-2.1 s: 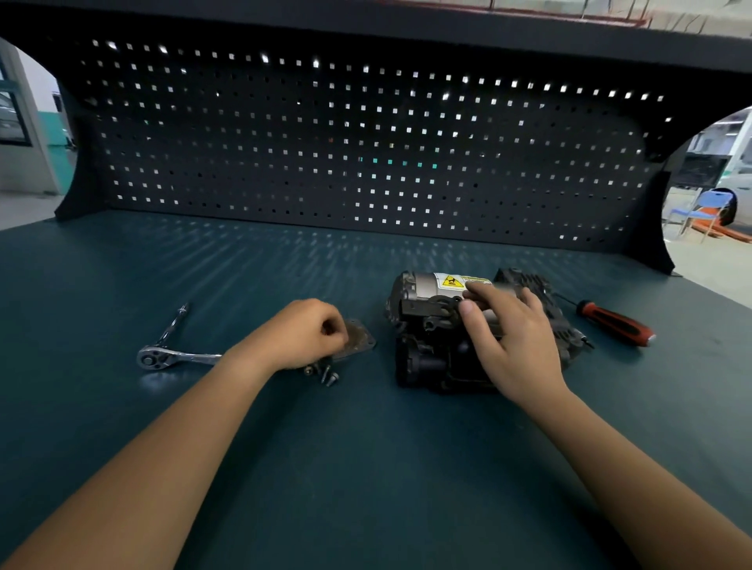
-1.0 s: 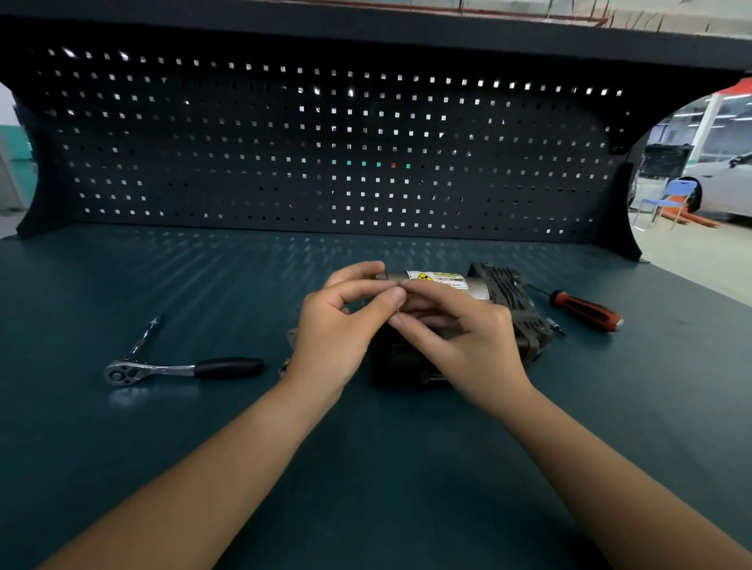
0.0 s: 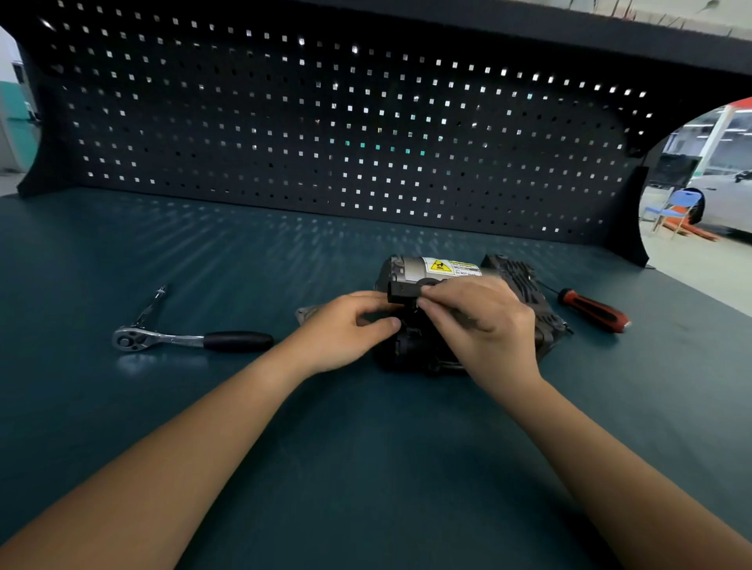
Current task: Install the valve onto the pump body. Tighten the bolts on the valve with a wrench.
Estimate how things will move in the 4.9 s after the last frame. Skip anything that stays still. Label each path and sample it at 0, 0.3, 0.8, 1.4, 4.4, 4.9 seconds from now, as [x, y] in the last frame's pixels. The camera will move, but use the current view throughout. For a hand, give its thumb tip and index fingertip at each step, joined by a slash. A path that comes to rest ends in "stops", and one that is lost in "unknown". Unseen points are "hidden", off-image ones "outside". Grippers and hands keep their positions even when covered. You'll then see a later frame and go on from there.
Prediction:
ratchet wrench with black handle and extension bar: [188, 341] [188, 341] [188, 341] [215, 344] hidden hidden
left hand: [397, 318]/[410, 304] [397, 320]/[412, 304] [396, 320]/[410, 307] [237, 360]/[243, 325] unknown
right hand: [428, 293]/[427, 288] [425, 299]/[425, 296] [421, 305]/[424, 297] [422, 309]/[437, 260] unknown

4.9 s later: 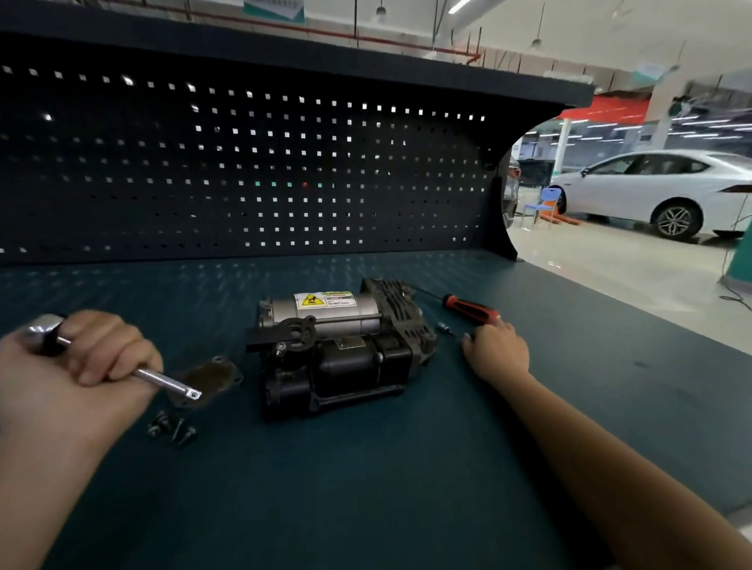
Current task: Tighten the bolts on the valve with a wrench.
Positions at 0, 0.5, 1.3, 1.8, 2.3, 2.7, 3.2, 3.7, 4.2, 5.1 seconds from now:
ratchet wrench with black handle and extension bar: hidden [63, 358] outside outside outside outside [167, 147] [232, 168] [236, 179] [118, 222]
chrome socket: [445, 329] [448, 299] [164, 414] [190, 412] [204, 422] [213, 387] [266, 329] [273, 328] hidden hidden
right hand: [464, 331]/[476, 340] [453, 295]/[456, 293] [171, 431]/[152, 412] [188, 418]/[198, 375] [198, 425]/[206, 389] [229, 378]/[235, 360] [278, 311]/[274, 292] [284, 312]/[279, 299] [281, 318]/[276, 316] [276, 301]/[269, 290]

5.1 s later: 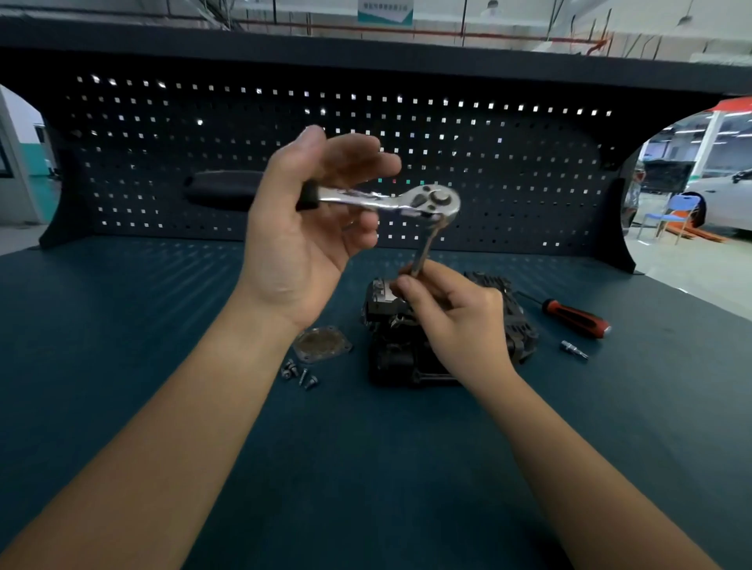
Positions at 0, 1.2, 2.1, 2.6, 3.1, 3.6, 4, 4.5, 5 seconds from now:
ratchet wrench with black handle and extension bar: [329, 195] [344, 185] [346, 218] [299, 220] [328, 219] [356, 235] [399, 280] [384, 259] [363, 205]
left hand: [327, 131]/[389, 152] [301, 141]/[328, 152] [262, 121]/[306, 212] [203, 158]/[273, 209] [213, 126]/[291, 213] [290, 169]/[337, 236] [472, 251]/[463, 295] [422, 213]/[439, 258] [342, 131]/[373, 181]
right hand: [404, 276]/[397, 266] [418, 275]/[393, 261] [406, 279]/[383, 268] [393, 292]/[375, 269] [395, 294]/[388, 267] [400, 282]/[398, 268] [405, 262]/[408, 274] stops

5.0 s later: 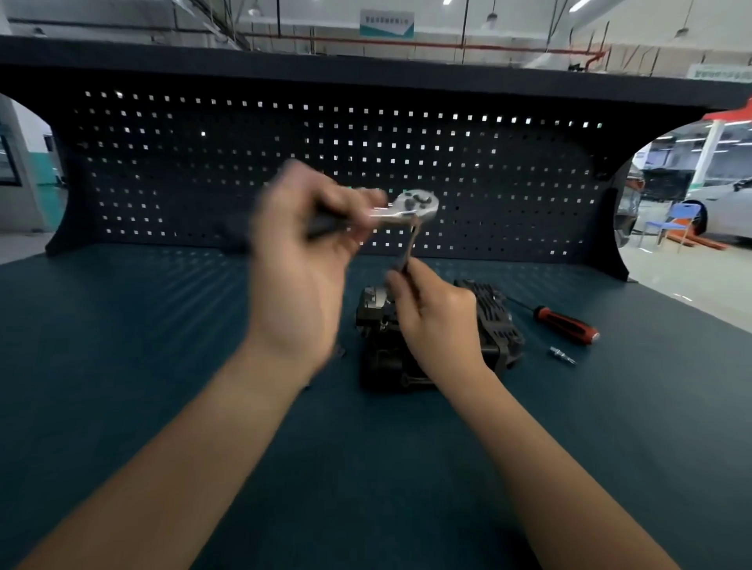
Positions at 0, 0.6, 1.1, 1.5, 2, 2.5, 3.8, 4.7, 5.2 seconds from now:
ratchet wrench with black handle and extension bar: [341, 220] [388, 305] [398, 299] [326, 201] [313, 197] [290, 210] [328, 194] [366, 189] [364, 189]
left hand: [323, 152]/[347, 198] [472, 251]/[467, 301] [471, 278]/[458, 308] [281, 124]/[304, 147] [278, 132]/[310, 161] [256, 158]/[299, 189] [314, 138]/[368, 174] [363, 140]/[404, 179] [361, 137]/[404, 179]
right hand: [393, 271]/[394, 279] [396, 279]/[396, 287] [388, 289]/[384, 289] [378, 283]/[366, 260] [370, 272]/[363, 263] [375, 271]/[355, 257] [387, 261]/[390, 278] [398, 265]/[391, 270] [399, 264]/[394, 272]

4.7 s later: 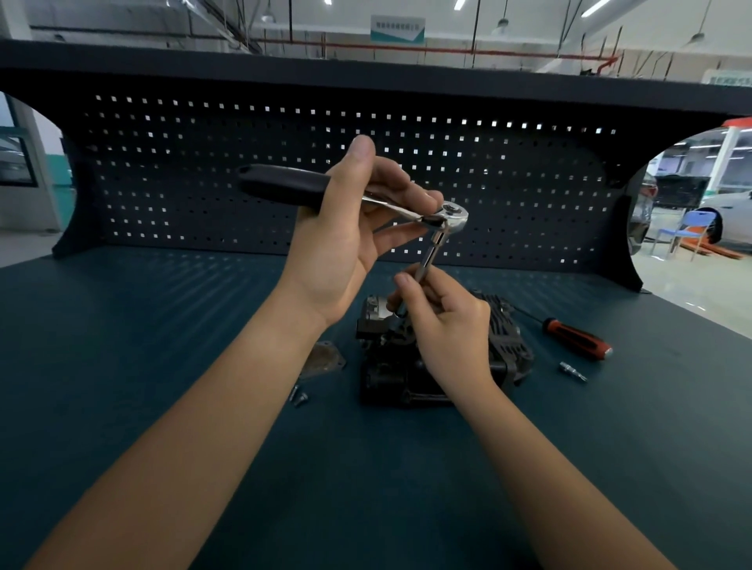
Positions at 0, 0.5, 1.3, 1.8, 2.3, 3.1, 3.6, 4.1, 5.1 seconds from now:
ratchet wrench with black handle and extension bar: [367, 197] [365, 198] [341, 204] [320, 191] [496, 214] [349, 197] [373, 221] [383, 253] [360, 191]
left hand: [364, 146]/[408, 188] [362, 143]/[408, 188] [384, 160]/[410, 200] [294, 122]/[342, 168] [513, 214]/[465, 229] [374, 157]/[395, 193] [426, 175]/[456, 185] [421, 203]/[455, 205] [360, 146]/[398, 157]
right hand: [401, 276]/[394, 281] [402, 275]/[397, 284] [406, 270]/[394, 274] [385, 257]/[361, 247] [384, 269]/[375, 279] [401, 253]/[393, 253] [402, 261]/[399, 274] [398, 263]/[391, 277] [379, 297]/[373, 292]

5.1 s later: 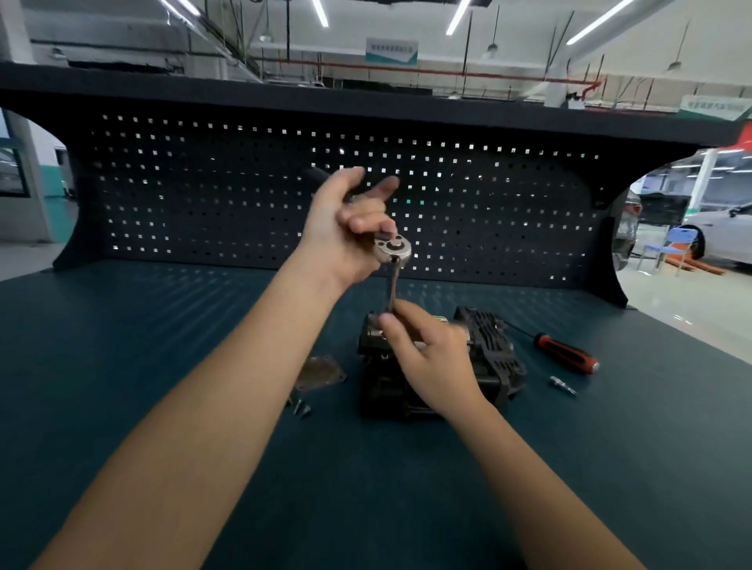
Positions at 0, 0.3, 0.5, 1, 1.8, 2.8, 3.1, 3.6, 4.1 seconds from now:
ratchet wrench with black handle and extension bar: [364, 217] [382, 233] [379, 346] [368, 209] [373, 212] [331, 254] [371, 229] [352, 350] [306, 254]
left hand: [365, 176]/[400, 188] [401, 184]/[431, 204] [396, 256]/[419, 287] [396, 189]/[408, 207] [403, 186]/[446, 208] [305, 190]/[362, 236] [362, 165]/[384, 190] [348, 294]/[389, 336] [271, 206]/[293, 229]
right hand: [382, 315]/[375, 310] [379, 327]/[387, 339] [385, 316]/[382, 328] [364, 324]/[356, 297] [377, 323]/[376, 312] [374, 311]/[383, 324] [376, 315]/[387, 329] [376, 367]/[389, 340] [365, 369]/[387, 340]

